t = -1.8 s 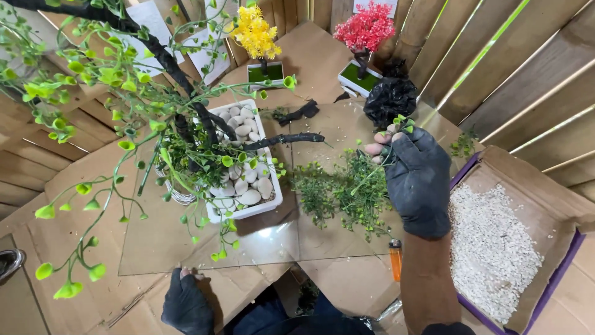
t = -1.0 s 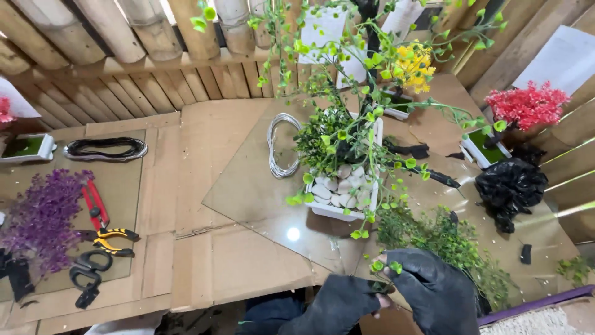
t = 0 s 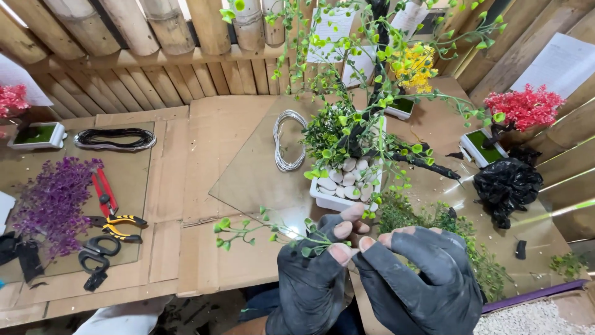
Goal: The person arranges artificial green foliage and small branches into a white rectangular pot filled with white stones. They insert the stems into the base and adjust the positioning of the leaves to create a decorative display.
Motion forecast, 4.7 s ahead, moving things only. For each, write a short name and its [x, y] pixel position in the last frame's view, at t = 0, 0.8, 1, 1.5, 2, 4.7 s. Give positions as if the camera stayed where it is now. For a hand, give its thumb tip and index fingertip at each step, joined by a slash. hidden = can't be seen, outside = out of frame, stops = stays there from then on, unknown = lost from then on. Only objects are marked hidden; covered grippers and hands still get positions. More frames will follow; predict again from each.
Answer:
green artificial leaf sprig: [274, 233] [298, 258] [301, 246] [302, 232] [296, 174] [293, 146]
left hand: [345, 249]/[346, 224] [354, 232]/[364, 224] [364, 225]/[370, 220] [340, 198]/[343, 192] [345, 149]/[341, 143] [318, 158]/[335, 135]
right hand: [361, 258]/[367, 246] [383, 225]/[373, 223] [394, 220]/[378, 218] [390, 196]/[394, 184] [373, 138]/[359, 130] [358, 121]/[356, 113]

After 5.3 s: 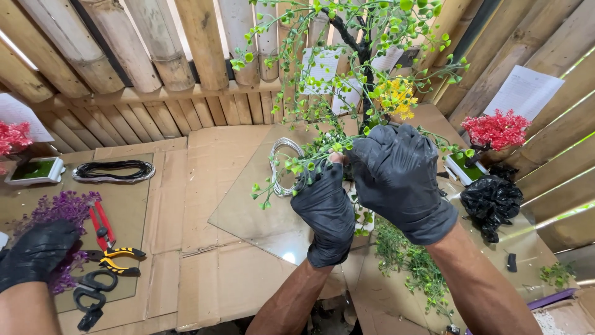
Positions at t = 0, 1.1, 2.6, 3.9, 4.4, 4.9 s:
green artificial leaf sprig: [292, 173] [293, 169] [303, 166] [318, 172] [340, 192] [340, 192]
left hand: [341, 157]/[327, 162] [349, 149]/[331, 158] [358, 158]/[341, 156] [360, 155]/[346, 163] [328, 215]/[331, 212] [275, 242]/[280, 239]
right hand: [352, 159]/[348, 136] [355, 162]/[352, 140] [362, 156]/[365, 140] [373, 152]/[373, 145] [451, 177]/[454, 167] [457, 245]/[453, 234]

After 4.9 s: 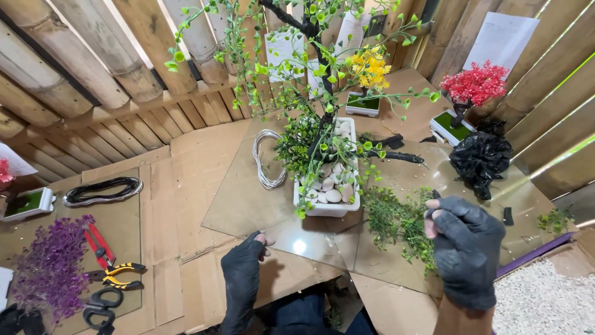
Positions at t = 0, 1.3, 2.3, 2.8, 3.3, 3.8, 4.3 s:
left hand: [261, 237]/[267, 233] [268, 234]/[271, 232] [271, 238]/[268, 232] stops
right hand: [434, 212]/[429, 202] [380, 256]/[383, 249] [384, 259]/[387, 250] stops

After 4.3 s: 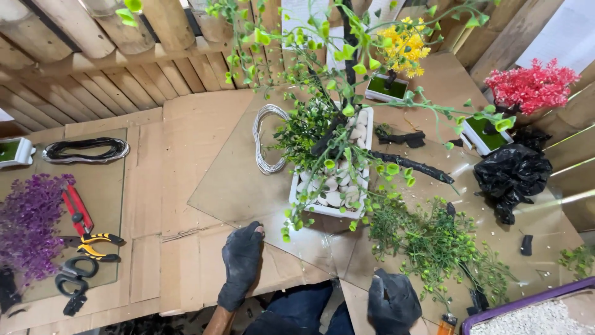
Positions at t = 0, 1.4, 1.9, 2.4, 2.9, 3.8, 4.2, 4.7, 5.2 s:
green artificial leaf sprig: [309, 191] [325, 195] [333, 203] [294, 199] [272, 157] hidden hidden hidden hidden
white rectangular pot with stones and artificial tree: [334, 162] [333, 161] [337, 160] [334, 165] [353, 169] [365, 150] [363, 150] [358, 157] [357, 147]
left hand: [260, 233]/[260, 227] [299, 227]/[278, 200] [301, 204]/[280, 186] [288, 200]/[269, 182] [302, 188]/[293, 175] [286, 107]/[300, 99] [297, 118]/[297, 116] [292, 118]/[300, 107] [308, 118]/[305, 110]
right hand: [379, 277]/[379, 270] [394, 139]/[386, 133] [369, 120]/[366, 107] [388, 131]/[380, 124] [410, 151]/[414, 143] [432, 163]/[431, 167] [433, 156]/[432, 159] [415, 177]/[414, 186] [416, 162]/[420, 166]

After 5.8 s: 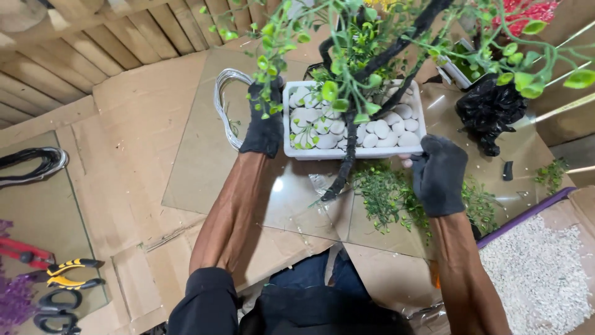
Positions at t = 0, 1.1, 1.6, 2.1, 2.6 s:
white rectangular pot with stones and artificial tree: [353, 119] [357, 133] [358, 133] [358, 137] [358, 140]
coil of white wire: [233, 108] [208, 143] [192, 161] [198, 162] [198, 162]
left hand: [275, 75]/[277, 83] [237, 175]/[230, 167] [224, 189]/[211, 176] [304, 158]/[295, 154] [293, 161]/[296, 158]
right hand: [406, 148]/[418, 159] [419, 164]/[423, 154] [424, 145]/[428, 138] [409, 157]/[416, 136] [429, 151]/[414, 158]

